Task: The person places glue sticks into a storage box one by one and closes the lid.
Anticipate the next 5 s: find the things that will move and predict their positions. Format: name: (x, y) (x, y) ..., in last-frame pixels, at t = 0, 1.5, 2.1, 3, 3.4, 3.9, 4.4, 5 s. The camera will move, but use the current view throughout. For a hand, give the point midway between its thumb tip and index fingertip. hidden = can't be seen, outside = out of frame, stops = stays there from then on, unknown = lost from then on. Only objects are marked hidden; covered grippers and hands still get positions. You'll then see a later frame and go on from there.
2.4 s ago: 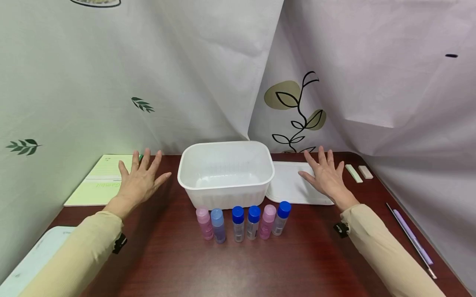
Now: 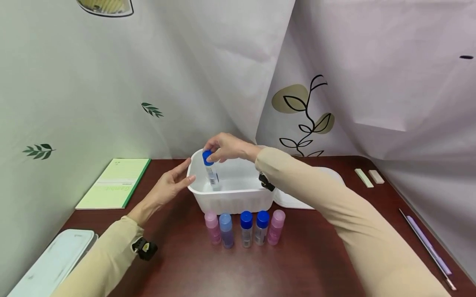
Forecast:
pink glue stick: (276, 227) (275, 227) (285, 209) (214, 180) (210, 184) stops
clear glue stick with dark blue cap: (261, 228) (261, 228) (261, 228) (261, 228) (261, 228) (261, 228) (261, 227) (270, 175)
right hand: (202, 157) (270, 211) (283, 196) (206, 175) (202, 179) (240, 172) (254, 225) (268, 162)

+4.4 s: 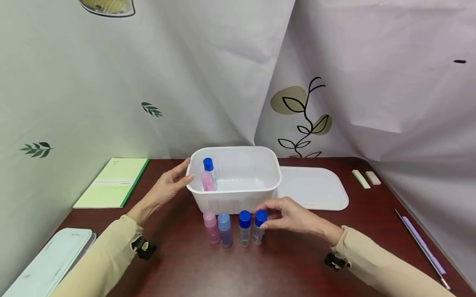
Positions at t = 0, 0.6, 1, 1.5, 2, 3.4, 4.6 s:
clear glue stick with dark blue cap: (260, 227) (269, 174) (238, 162) (227, 172) (224, 175) (223, 167) (223, 167)
clear glue stick with dark blue cap: (245, 229) (245, 229) (245, 229) (245, 229) (245, 229) (253, 214) (223, 183)
right hand: (253, 224) (267, 162) (236, 149) (219, 162) (218, 164) (250, 198) (216, 178)

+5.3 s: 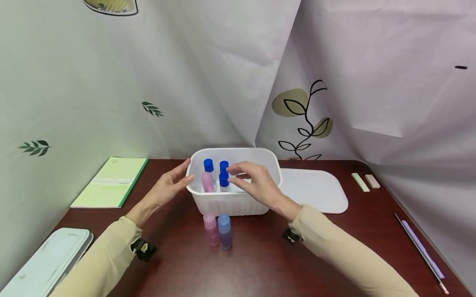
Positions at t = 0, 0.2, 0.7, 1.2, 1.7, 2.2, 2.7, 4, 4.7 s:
light blue glue stick: (225, 233) (225, 233) (225, 232) (231, 231) (248, 171) (246, 167) (243, 172) (246, 166) (246, 166)
right hand: (224, 180) (222, 205) (216, 227) (225, 220) (255, 154) (245, 153) (239, 160) (208, 215) (202, 223)

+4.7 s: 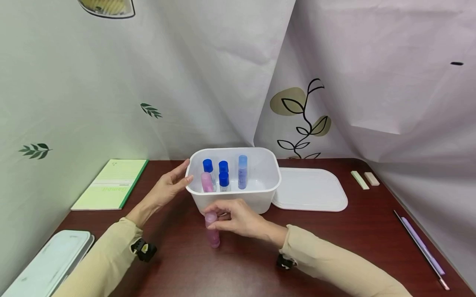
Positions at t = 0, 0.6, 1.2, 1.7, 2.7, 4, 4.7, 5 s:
pink glue stick: (213, 229) (240, 167) (241, 181) (241, 184) stops
white plastic lid: (309, 189) (309, 189) (309, 189) (309, 189) (309, 189) (311, 189) (328, 177) (351, 142)
left hand: (186, 169) (186, 169) (186, 169) (186, 169) (186, 169) (186, 169) (185, 168) (177, 156)
right hand: (201, 223) (242, 152) (234, 180) (235, 184) (327, 165) (343, 191) (372, 173) (413, 149)

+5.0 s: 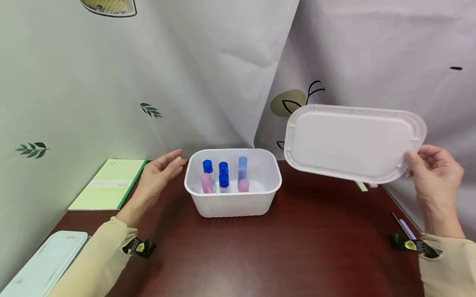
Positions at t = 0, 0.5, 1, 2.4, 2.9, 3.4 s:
white plastic lid: (353, 144) (283, 156) (260, 175) (233, 170) (239, 177) (247, 188)
white plastic storage box: (234, 182) (234, 182) (234, 182) (233, 185) (239, 191) (247, 202)
left hand: (177, 157) (196, 163) (195, 171) (185, 169) (188, 178) (194, 189)
right hand: (412, 152) (358, 152) (324, 167) (275, 167) (282, 176) (293, 190)

